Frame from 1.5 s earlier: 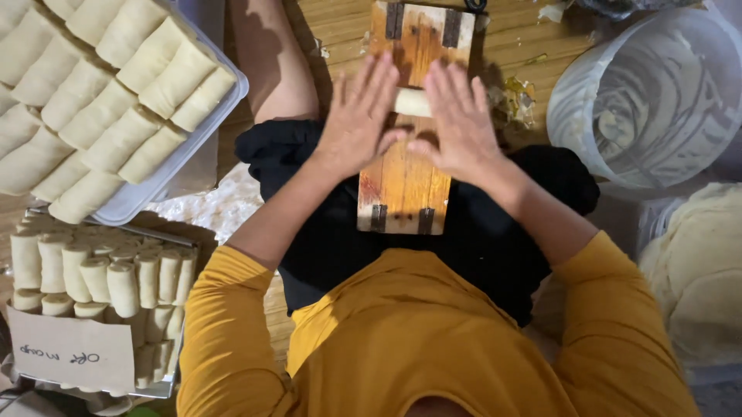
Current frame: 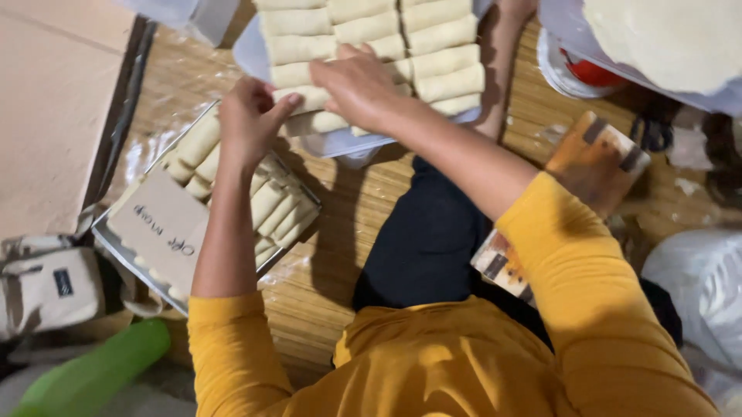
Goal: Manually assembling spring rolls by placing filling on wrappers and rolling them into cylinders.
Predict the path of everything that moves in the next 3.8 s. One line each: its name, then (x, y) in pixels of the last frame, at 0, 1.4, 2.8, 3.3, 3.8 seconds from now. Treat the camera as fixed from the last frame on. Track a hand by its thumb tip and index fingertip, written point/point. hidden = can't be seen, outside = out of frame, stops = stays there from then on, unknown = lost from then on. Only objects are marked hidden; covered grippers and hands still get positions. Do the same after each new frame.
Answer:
rolled spring roll: (304, 100) (338, 83) stops
left hand: (295, 99)/(275, 98) (727, 116)/outside (741, 108)/outside outside outside
right hand: (332, 104)/(326, 86) outside unknown

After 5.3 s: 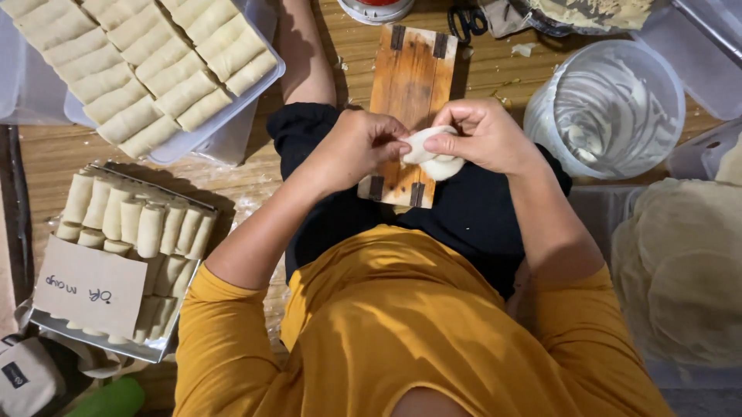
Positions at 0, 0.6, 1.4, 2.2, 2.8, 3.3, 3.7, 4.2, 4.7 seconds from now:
round spring roll wrapper: (434, 151) (413, 140) (424, 126) (377, 148) (419, 148) (429, 94) (409, 102) (412, 133) (411, 129)
left hand: (405, 153)/(406, 149) (393, 124)/(393, 72) (403, 142)/(401, 131) (401, 111)/(402, 124) (376, 134)/(383, 123) (402, 74)/(401, 67) (388, 117)/(400, 110) (408, 167)/(407, 140) (412, 137)/(406, 109)
right hand: (427, 151)/(432, 142) (424, 133)/(435, 126) (431, 112)/(444, 112) (446, 125)/(391, 127) (456, 137)/(459, 124) (478, 81)/(474, 71) (449, 123)/(444, 116) (453, 164)/(450, 151) (642, 14)/(642, 20)

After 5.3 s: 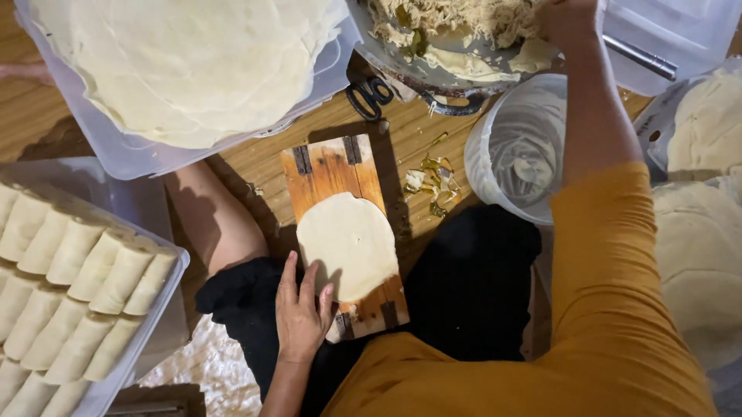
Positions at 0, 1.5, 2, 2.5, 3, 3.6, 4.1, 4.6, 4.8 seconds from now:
pinch of shredded filling: hidden (323, 295) (331, 293) (324, 298) (330, 300) (323, 306) (312, 309) (321, 300) (346, 306)
left hand: (331, 285)/(314, 264) (314, 306)/(311, 298) (322, 302)/(321, 298) (314, 310)/(311, 309) (332, 310)/(325, 307) (311, 312)/(310, 307) (287, 316)/(274, 296) (318, 309)/(308, 289) (334, 300)/(320, 301)
right hand: (545, 14)/(547, 22) (340, 295)/(329, 292) (345, 286)/(340, 288) (339, 299)/(332, 300) (343, 301)/(339, 301) (395, 248)/(425, 271) (350, 284)/(335, 252) (328, 310)/(326, 286) (383, 287)/(385, 272)

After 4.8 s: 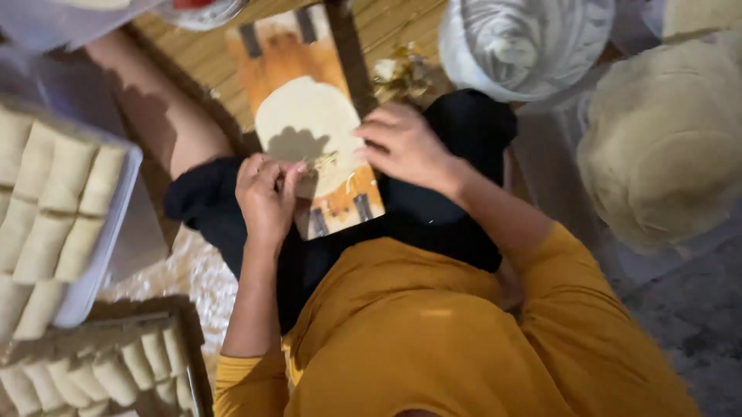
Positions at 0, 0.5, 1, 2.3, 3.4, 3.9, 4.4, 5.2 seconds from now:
round plastic mayonnaise tub: (524, 35) (520, 28) (562, 16) (516, 131) (510, 131) (509, 134) (510, 130) (522, 53)
small plastic spoon: hidden (501, 66) (567, 49) (469, 125) (452, 137) (463, 141) (453, 144) (526, 85)
left hand: (310, 166)/(296, 168) (465, 57)/(443, 64) (525, 39)/(510, 39) (456, 161)/(433, 170) (443, 155)/(438, 132) (448, 157)/(426, 153) (473, 161)/(469, 139) (439, 39)/(429, 37)
right hand: (359, 150)/(360, 134) (524, 76)/(524, 85) (628, 79)/(625, 51) (498, 155)/(500, 141) (499, 139)/(494, 125) (510, 157)/(509, 133) (476, 163)/(479, 160) (568, 132)/(554, 116)

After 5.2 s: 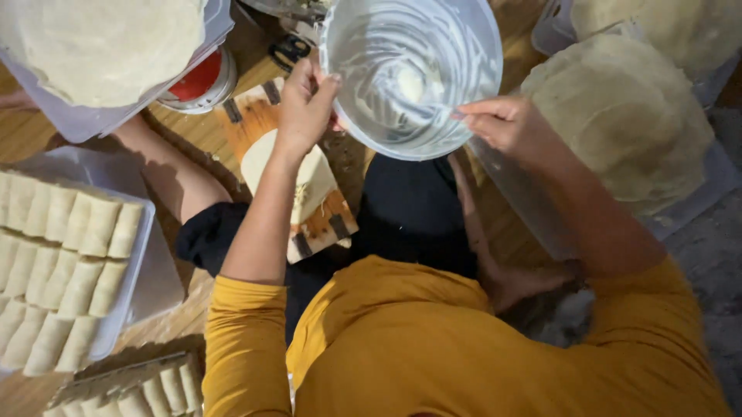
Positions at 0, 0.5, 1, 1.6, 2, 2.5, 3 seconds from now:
round plastic mayonnaise tub: (410, 74) (451, 70) (438, 74) stops
small plastic spoon: (424, 96) (451, 78) (287, 195) (284, 202) (321, 165) (455, 82) (431, 87)
left hand: (334, 79)/(328, 79) (389, 89)/(384, 91) (333, 262)/(341, 264) (279, 253)/(286, 247) (262, 213)/(268, 207) (387, 142)/(386, 123) (402, 152)/(394, 126)
right hand: (473, 123)/(458, 114) (494, 110)/(489, 97) (327, 200)/(325, 197) (318, 206)/(323, 203) (363, 180)/(357, 181) (482, 87)/(477, 72) (450, 88)/(439, 81)

